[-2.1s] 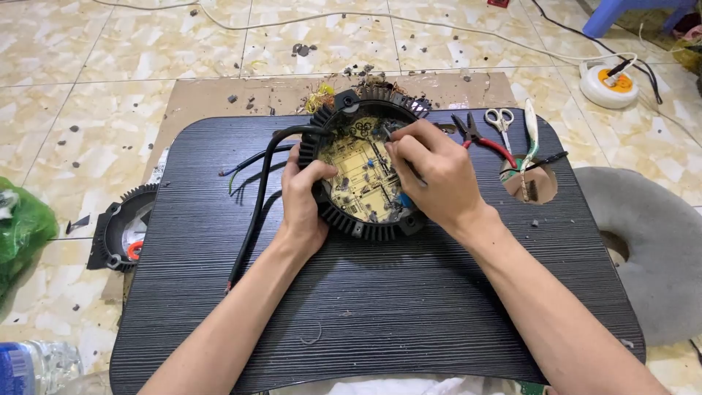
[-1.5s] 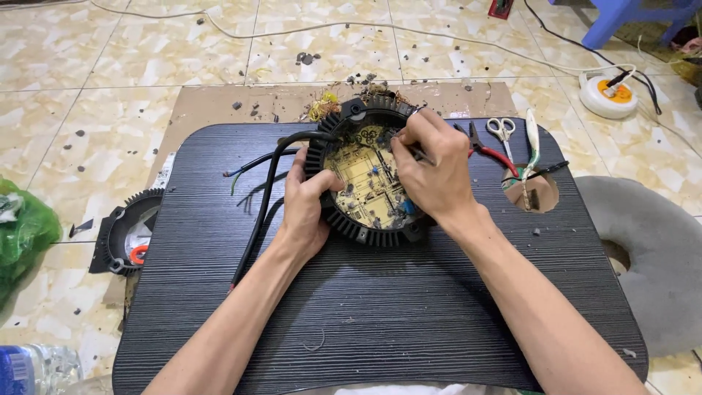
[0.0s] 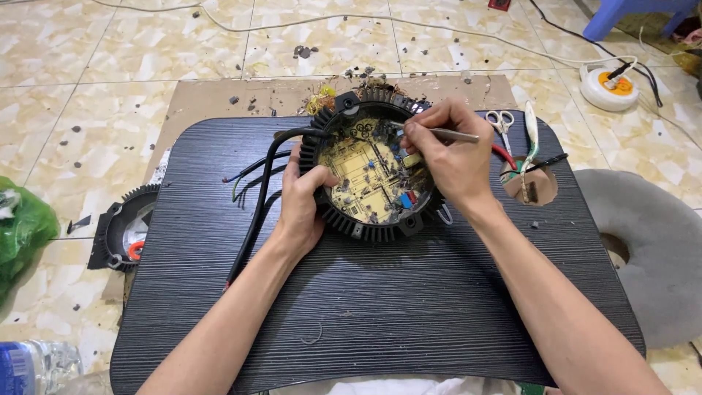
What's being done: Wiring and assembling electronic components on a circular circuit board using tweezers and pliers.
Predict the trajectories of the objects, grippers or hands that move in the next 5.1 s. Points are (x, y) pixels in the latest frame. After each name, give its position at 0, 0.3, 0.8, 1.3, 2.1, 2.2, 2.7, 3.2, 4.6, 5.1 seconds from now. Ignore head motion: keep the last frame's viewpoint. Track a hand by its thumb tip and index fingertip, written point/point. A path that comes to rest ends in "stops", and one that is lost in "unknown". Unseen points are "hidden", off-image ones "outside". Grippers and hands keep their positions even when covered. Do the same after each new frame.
metal tweezers: (439, 133) (437, 132) (454, 134) (464, 172) (454, 186) (454, 186) (454, 186) hidden hidden hidden
small white-handled scissors: (502, 127) (502, 127) (502, 127) (502, 127) (501, 124) (500, 122) (462, 118) (377, 169) (505, 132) (505, 132)
red-handled pliers: (499, 150) (499, 150) (499, 150) (499, 150) (499, 150) (499, 150) (499, 150) (499, 150) (499, 150) (475, 134)
thick black cable: (262, 195) (266, 192) (263, 187) (249, 168) (252, 174) (252, 176) (253, 186) (254, 195) (258, 182) (252, 199)
left hand: (342, 182)/(327, 156) (342, 180)/(325, 159) (340, 167)/(309, 113) (312, 125)/(308, 116) (309, 124)/(307, 117) (310, 124)/(308, 117) (308, 127)/(305, 119) (325, 120)/(319, 133) (335, 169)/(323, 139) (329, 151)/(303, 138)
right hand: (409, 124)/(419, 129) (408, 126)/(418, 128) (418, 122)/(433, 124) (462, 167)/(451, 150) (493, 126)/(505, 109) (494, 125)/(502, 105) (463, 122)/(463, 124) (407, 176)/(401, 184) (486, 158)/(494, 158) (503, 141)/(501, 136)

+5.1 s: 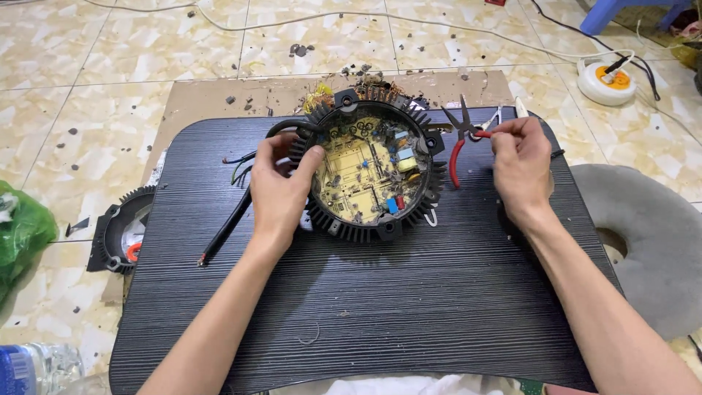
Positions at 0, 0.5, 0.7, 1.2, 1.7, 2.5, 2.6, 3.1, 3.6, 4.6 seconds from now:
red-handled pliers: (466, 132) (445, 134) (435, 149) (388, 175) (372, 163) (372, 150) (370, 150) (364, 158) (371, 147) (367, 151)
thick black cable: (246, 200) (252, 180) (254, 179) (255, 178) (255, 179) (252, 190) (252, 185) (246, 193) (242, 216) (263, 294)
left hand: (322, 150)/(296, 138) (372, 180)/(378, 155) (376, 182)/(377, 158) (377, 189)/(385, 163) (369, 174)/(366, 143) (358, 170)/(348, 167) (358, 170)/(348, 170) (337, 154)/(334, 128) (326, 145)/(322, 126) (325, 159)/(319, 162)
right hand: (497, 139)/(495, 133) (480, 124)/(475, 119) (467, 133)/(459, 128) (403, 149)/(399, 144) (387, 175)/(383, 135) (387, 170)/(395, 102) (385, 168)/(385, 104) (387, 177)/(384, 112) (382, 167)/(395, 120) (373, 166)/(390, 126)

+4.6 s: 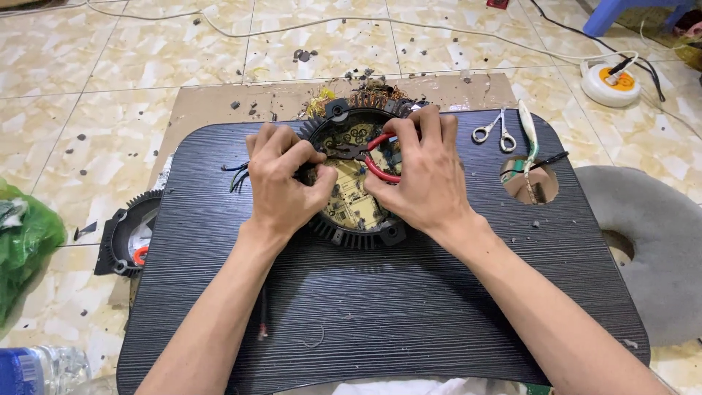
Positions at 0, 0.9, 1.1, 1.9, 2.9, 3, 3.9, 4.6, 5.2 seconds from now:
small white-handled scissors: (497, 131) (497, 131) (497, 131) (497, 131) (486, 116) (493, 110) (344, 147) (343, 181) (340, 177)
red-handled pliers: (365, 154) (353, 153) (359, 155) (448, 157) (449, 167) stops
thick black cable: (264, 296) (290, 178) (296, 154) (293, 154) (301, 152) (305, 152) (262, 205) (250, 210) (240, 213)
left hand: (324, 162)/(319, 165) (314, 166)/(310, 155) (313, 160)/(307, 150) (325, 152)/(309, 149) (325, 152)/(313, 145) (328, 152)/(316, 145) (344, 149)/(343, 158) (328, 149)/(322, 142) (315, 163)/(318, 158)
right hand: (373, 168)/(389, 128) (359, 170)/(366, 119) (359, 179)/(374, 133) (445, 163)/(467, 155) (482, 138)/(489, 124) (492, 124)/(499, 113) (357, 174)/(352, 167) (341, 182)/(330, 174) (354, 153)/(338, 170)

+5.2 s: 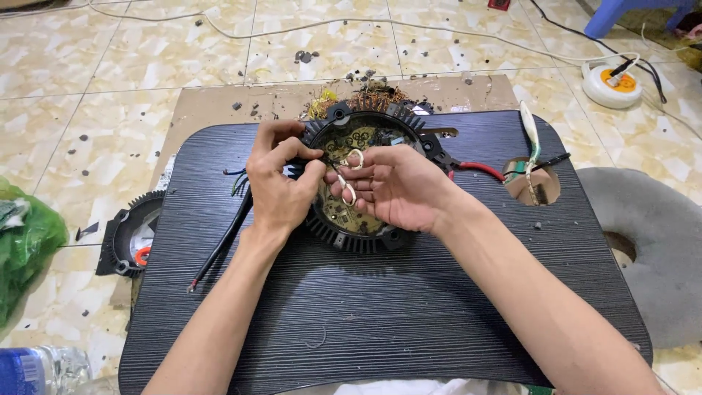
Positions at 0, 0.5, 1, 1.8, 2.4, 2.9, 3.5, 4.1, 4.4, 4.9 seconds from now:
right hand: (355, 150)/(340, 168) (356, 147)/(339, 171) (360, 134)/(336, 165) (350, 130)/(330, 163) (345, 169)/(330, 175) (342, 162)/(329, 169) (346, 134)/(326, 160) (340, 163)/(328, 169) (332, 161)/(323, 169) (322, 176)/(318, 176)

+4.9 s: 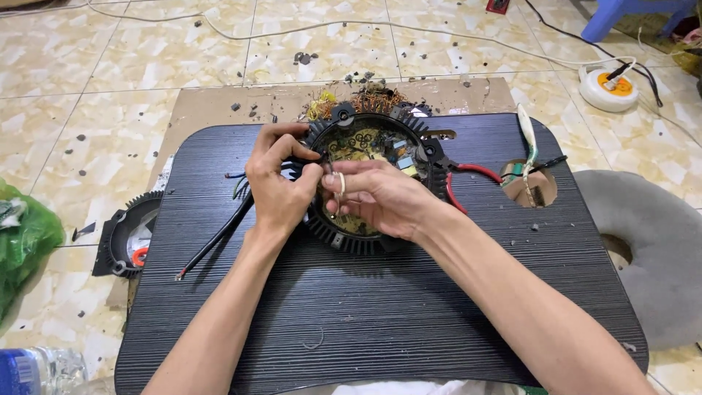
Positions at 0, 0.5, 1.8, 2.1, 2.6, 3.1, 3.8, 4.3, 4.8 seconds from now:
small white-handled scissors: (337, 182) (335, 181) (338, 184) (340, 176) (342, 183) (336, 191) (346, 184) (353, 187) (348, 177)
thick black cable: (242, 208) (242, 209) (242, 208) (243, 209) (245, 213) (221, 241) hidden hidden (239, 201)
left hand: (309, 165)/(317, 160) (310, 170)/(317, 161) (311, 166)/(320, 159) (317, 166)/(320, 158) (320, 165)/(324, 156) (328, 161)/(338, 146) (342, 156)/(339, 149) (336, 175)/(340, 171) (340, 193)/(342, 184)
right hand: (323, 176)/(319, 177) (323, 169)/(325, 173) (330, 186)/(331, 179) (330, 164)/(322, 172) (335, 186)/(338, 180) (342, 210)/(336, 194) (340, 173)/(333, 185) (343, 169)/(337, 183) (343, 195)/(349, 182)

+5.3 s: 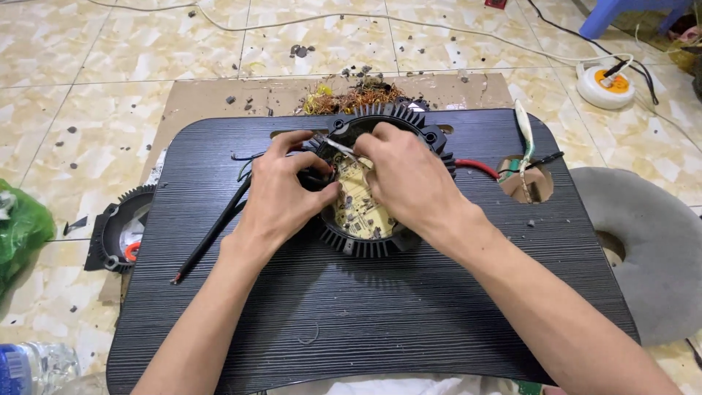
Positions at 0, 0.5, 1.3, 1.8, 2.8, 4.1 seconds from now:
thick black cable: (236, 202) (237, 191) (238, 174) (239, 175) (242, 177) (309, 81)
left hand: (338, 188)/(330, 174) (343, 161)/(334, 160) (336, 171)/(329, 161) (345, 151)/(333, 150) (331, 143)/(312, 159) (328, 137)/(331, 104)
right hand: (375, 167)/(358, 150) (392, 164)/(376, 162) (392, 154)/(366, 156) (404, 180)/(389, 169) (400, 172)/(380, 160) (397, 162)/(376, 154)

